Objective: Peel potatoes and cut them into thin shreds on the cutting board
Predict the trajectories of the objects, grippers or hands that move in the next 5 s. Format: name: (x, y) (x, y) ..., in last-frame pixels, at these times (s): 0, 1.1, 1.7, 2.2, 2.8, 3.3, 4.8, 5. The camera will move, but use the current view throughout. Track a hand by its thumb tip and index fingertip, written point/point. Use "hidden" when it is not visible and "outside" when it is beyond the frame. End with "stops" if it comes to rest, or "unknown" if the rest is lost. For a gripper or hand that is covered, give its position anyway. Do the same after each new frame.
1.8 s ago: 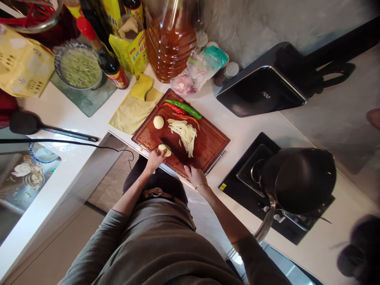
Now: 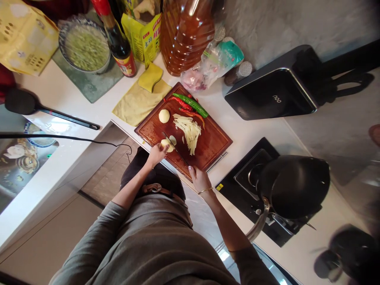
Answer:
black kitchen knife: (180, 156) (178, 153) (175, 148) stops
right hand: (189, 166)/(188, 172) (189, 167)/(188, 172) (184, 163)/(183, 166) (182, 162)/(181, 167) (181, 161)/(181, 166) (182, 161)/(182, 168) (182, 160)/(181, 165) (184, 162)/(183, 168)

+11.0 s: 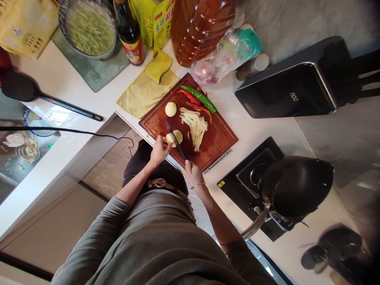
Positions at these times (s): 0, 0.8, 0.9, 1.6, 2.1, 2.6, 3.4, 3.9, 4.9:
black kitchen knife: (177, 142) (176, 139) (176, 140) (175, 141) (172, 136) (172, 136) (176, 138) (175, 141) (173, 137)
right hand: (186, 160)/(182, 164) (184, 158)/(181, 163) (185, 158)/(182, 164) (183, 159)/(182, 162) (178, 152)/(178, 156) (179, 151)/(177, 157) (185, 157)/(181, 164) (183, 159)/(181, 165) (180, 153)/(177, 159)

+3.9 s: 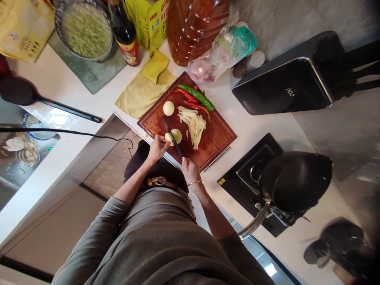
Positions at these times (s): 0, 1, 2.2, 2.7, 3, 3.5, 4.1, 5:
black kitchen knife: (174, 140) (172, 136) (188, 138) stops
peeled potato half: (170, 139) (170, 138) (178, 135) stops
left hand: (172, 142)/(164, 140) (171, 142)/(164, 139) (178, 144)/(179, 133) (176, 144)/(180, 137) (176, 144)/(181, 136) (177, 144)/(180, 138) stops
right hand: (183, 157)/(180, 164) (179, 152)/(176, 158) (193, 154)/(188, 159) (195, 159)/(194, 164) (191, 157)/(192, 161) (192, 157)/(192, 162) (193, 158)/(191, 163) (195, 157)/(192, 162)

